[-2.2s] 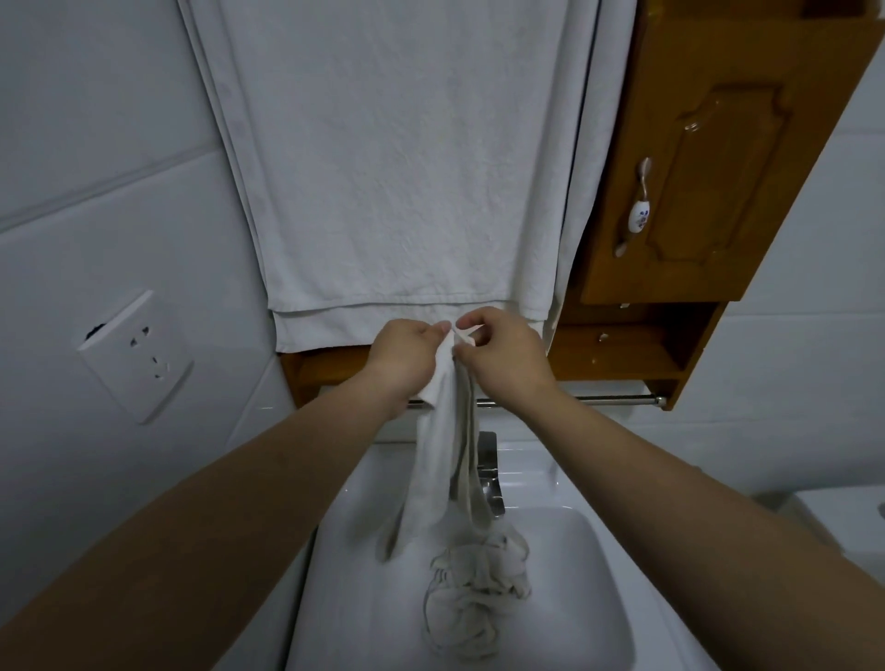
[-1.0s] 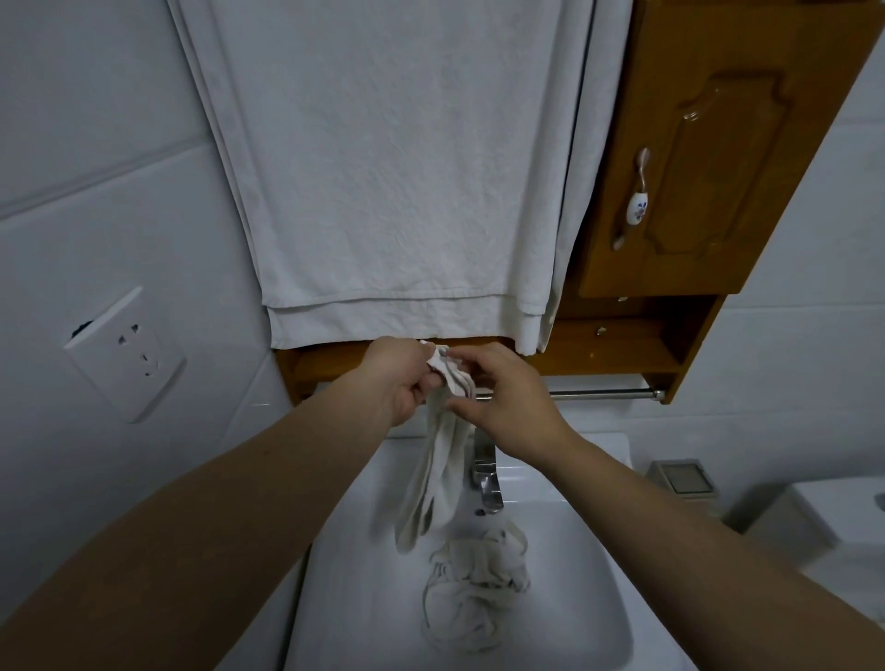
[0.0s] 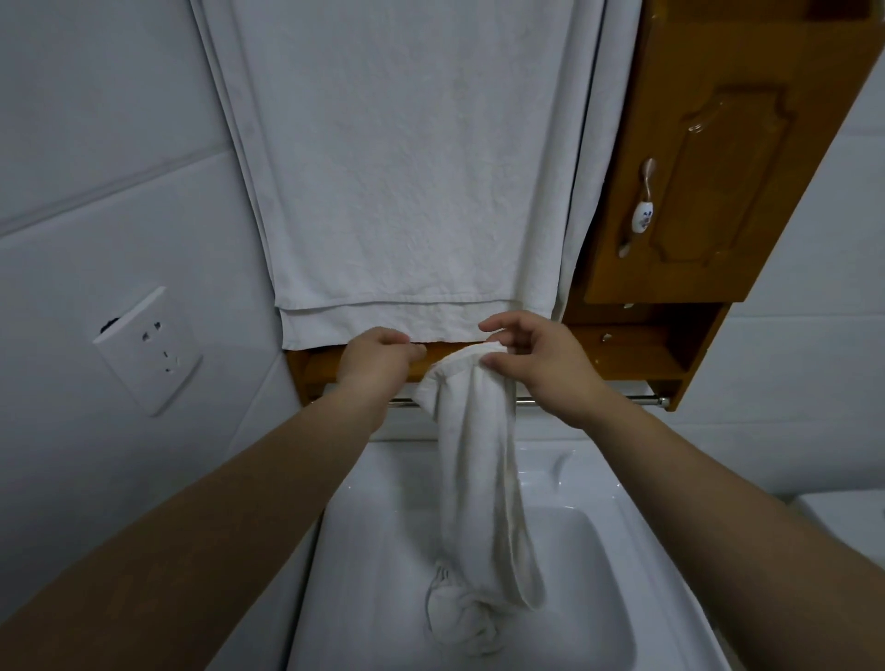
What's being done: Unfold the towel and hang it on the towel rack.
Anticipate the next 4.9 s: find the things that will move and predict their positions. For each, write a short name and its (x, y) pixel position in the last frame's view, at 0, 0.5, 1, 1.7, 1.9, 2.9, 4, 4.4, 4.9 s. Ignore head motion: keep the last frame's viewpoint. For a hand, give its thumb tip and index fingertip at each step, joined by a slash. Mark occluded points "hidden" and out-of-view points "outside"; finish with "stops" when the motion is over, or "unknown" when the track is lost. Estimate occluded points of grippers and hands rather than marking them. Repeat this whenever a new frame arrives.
small white towel: (481, 470) (503, 451) (488, 474) (462, 464) (469, 466) (471, 471) (491, 459) (481, 452) (492, 464)
left hand: (424, 342)/(414, 341) (488, 361)/(490, 351) (471, 339)/(484, 330) (453, 340)/(468, 359) (454, 336)/(463, 370) (469, 369)/(477, 360) (470, 404)/(455, 405) (463, 384)/(439, 395) (487, 397)/(472, 407)
right hand: (483, 359)/(480, 330) (491, 361)/(495, 345) (498, 346)/(492, 328) (484, 345)/(489, 320) (478, 342)/(483, 322) (471, 387)/(463, 358) (547, 386)/(532, 389) (546, 347)/(533, 348) (543, 353)/(521, 356)

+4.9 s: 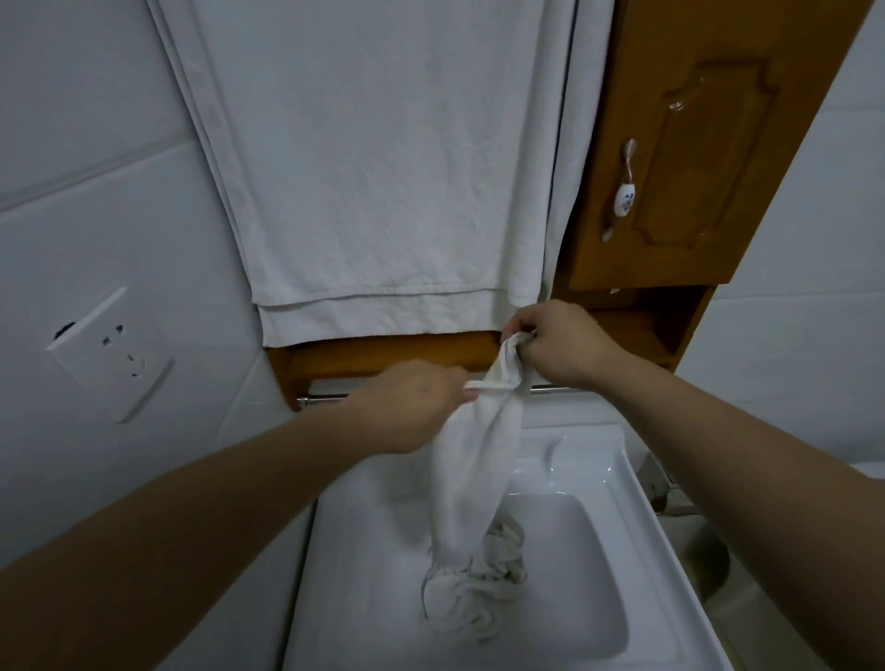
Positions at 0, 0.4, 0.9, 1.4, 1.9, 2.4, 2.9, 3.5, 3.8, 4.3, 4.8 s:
small white towel: (477, 457) (490, 409) (477, 431) (553, 458) (593, 446) (582, 416) (567, 430) (576, 428) (574, 429) (572, 430) (566, 428)
left hand: (469, 389)/(455, 400) (451, 368)/(445, 377) (439, 345)/(437, 348) (524, 389)/(511, 396) (564, 391)/(549, 386) (552, 395)/(547, 396) (552, 372)/(539, 392) (509, 380)/(481, 400) (507, 382)/(479, 399) (507, 398)/(478, 395) (545, 398)/(527, 380)
right hand: (526, 342)/(504, 346) (525, 317)/(507, 320) (523, 362)/(511, 365) (603, 392)/(594, 386) (641, 381)/(640, 381) (625, 379)/(627, 376) (586, 404)/(590, 382) (591, 365)/(592, 375) (568, 377)/(588, 394) (551, 378)/(582, 397) (559, 363)/(562, 377)

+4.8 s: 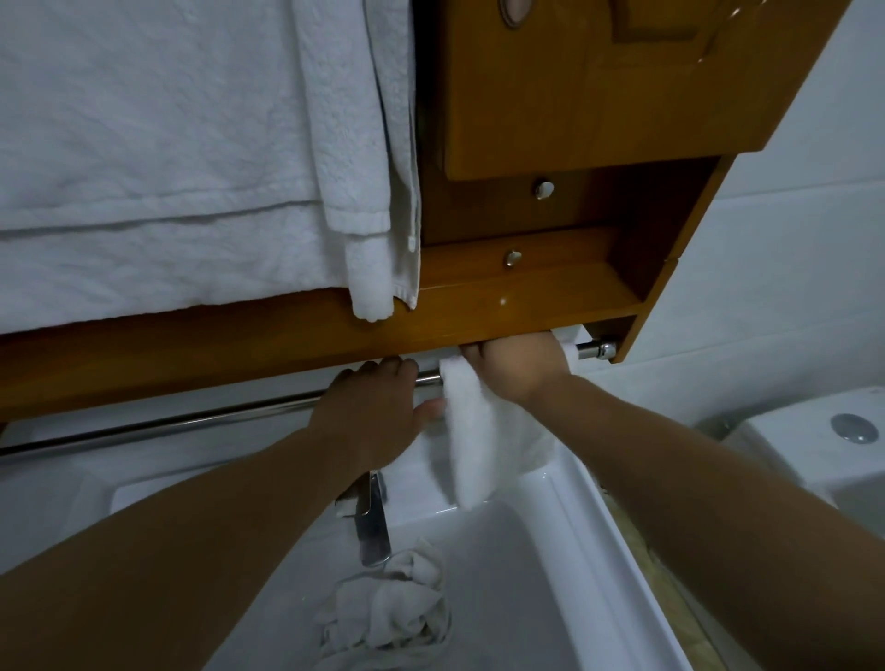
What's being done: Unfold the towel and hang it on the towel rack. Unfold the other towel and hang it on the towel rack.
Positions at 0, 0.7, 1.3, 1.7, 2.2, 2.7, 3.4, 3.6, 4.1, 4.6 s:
small white towel: (384, 610) (384, 610) (384, 610) (384, 610) (384, 610) (384, 610) (384, 610) (384, 610) (382, 630) (397, 644)
left hand: (444, 395)/(417, 364) (436, 365)/(403, 393) (434, 367)/(403, 388) (433, 368)/(405, 389) (424, 391)/(411, 379) (416, 527)/(413, 472) (323, 630)/(323, 588) (317, 637)/(305, 613) (349, 660)/(325, 596) outside/(339, 604)
right hand: (463, 332)/(473, 352) (446, 347)/(458, 353) (468, 350)/(495, 367) (457, 346)/(481, 365) (463, 337)/(469, 350) (458, 341)/(477, 374) (477, 534)/(473, 513) (470, 582)/(464, 550) (403, 630)/(407, 564) (393, 618)/(413, 636)

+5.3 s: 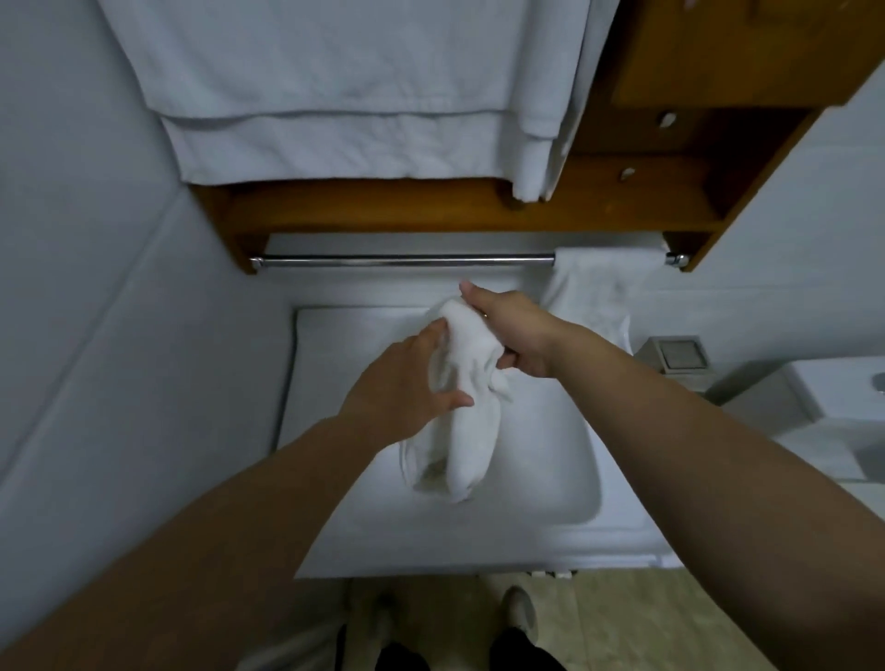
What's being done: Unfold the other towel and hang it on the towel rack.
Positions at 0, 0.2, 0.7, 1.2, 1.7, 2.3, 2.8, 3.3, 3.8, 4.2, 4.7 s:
small white towel: (463, 401) (450, 402) (427, 345) (414, 338) (463, 320) (478, 324) (462, 326) (468, 323) (430, 314) (429, 318) (443, 317)
left hand: (480, 395)/(445, 322) (474, 350)/(447, 318) (406, 206)/(414, 193) (360, 133)/(422, 170) (385, 136)/(476, 173) (452, 160)/(460, 167) (448, 110)/(454, 132) (437, 126)/(440, 142) (286, 53)/(271, 80) (360, 64)/(372, 78) (417, 55)/(437, 74)
right hand: (460, 282)/(458, 327) (442, 252)/(443, 306) (439, 223)/(419, 196) (409, 236)/(378, 150) (422, 155)/(448, 146) (438, 152)/(435, 148) (465, 155)/(436, 160) (474, 208)/(458, 213) (517, 276)/(504, 284) (512, 198)/(509, 195) (422, 61)/(406, 80)

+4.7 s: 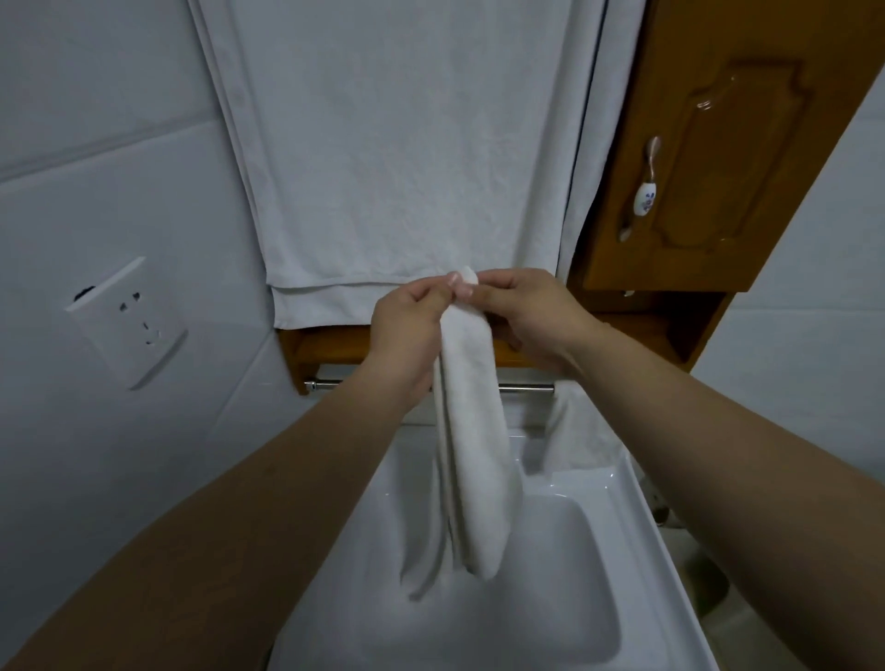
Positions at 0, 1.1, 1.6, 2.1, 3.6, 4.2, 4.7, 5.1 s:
small white towel: (470, 436) (550, 371) (473, 438) (485, 441) (532, 401) (565, 382) (599, 376) (522, 477)
left hand: (456, 279)/(467, 285) (472, 371)/(481, 372) (465, 341)/(471, 347) (458, 343)/(461, 353) (494, 366)/(506, 366) (546, 387)/(541, 381) (550, 407)/(550, 406) (492, 371)/(493, 372)
right hand: (460, 285)/(449, 290) (616, 121)/(598, 136) (498, 332)/(493, 321) (483, 335)/(477, 344) (531, 286)/(530, 303) (567, 255)/(573, 255) (622, 241)/(639, 243) (558, 358)/(550, 355)

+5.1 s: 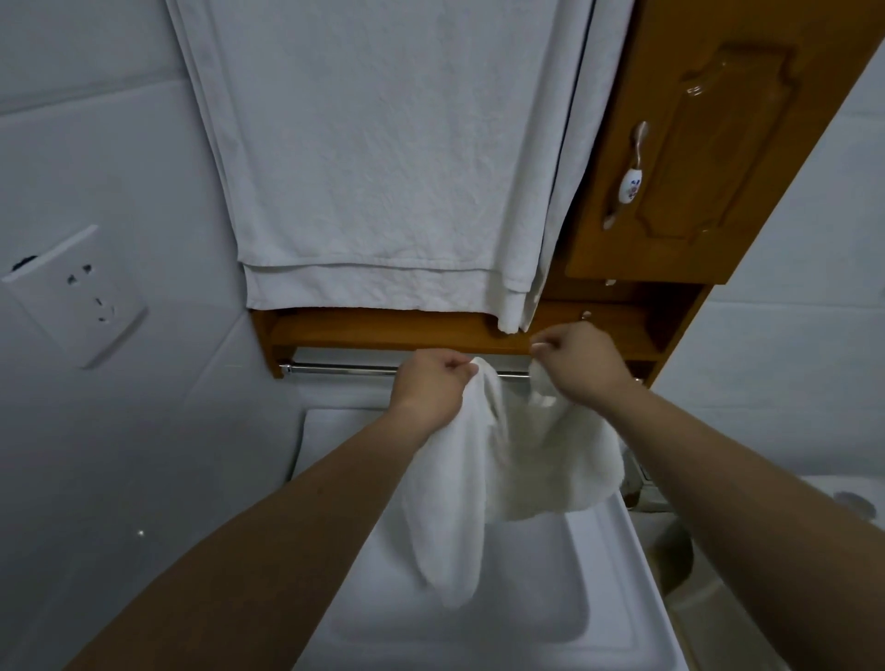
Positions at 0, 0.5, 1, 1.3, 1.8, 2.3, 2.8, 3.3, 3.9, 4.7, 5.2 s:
small white towel: (498, 463) (473, 483) (491, 422) (507, 428) (445, 446) (465, 472) (446, 481) (445, 462) (465, 484) (462, 471) (462, 454)
left hand: (471, 358)/(471, 358) (473, 371)/(479, 370) (451, 389)/(445, 412) (441, 396)/(443, 411) (441, 363)/(447, 374) (447, 376)/(456, 374) (447, 389)/(462, 394) (444, 397)/(456, 400) (479, 372)/(468, 369) (477, 367)/(481, 352) (488, 379)/(490, 370)
right hand: (537, 346)/(530, 342) (471, 380)/(482, 393) (524, 323)/(525, 326) (540, 338)/(541, 340) (475, 357)/(475, 370) (445, 377)/(439, 373) (459, 405)/(453, 403) (468, 408)/(458, 404) (487, 364)/(467, 370) (478, 371)/(454, 368) (478, 354)/(471, 361)

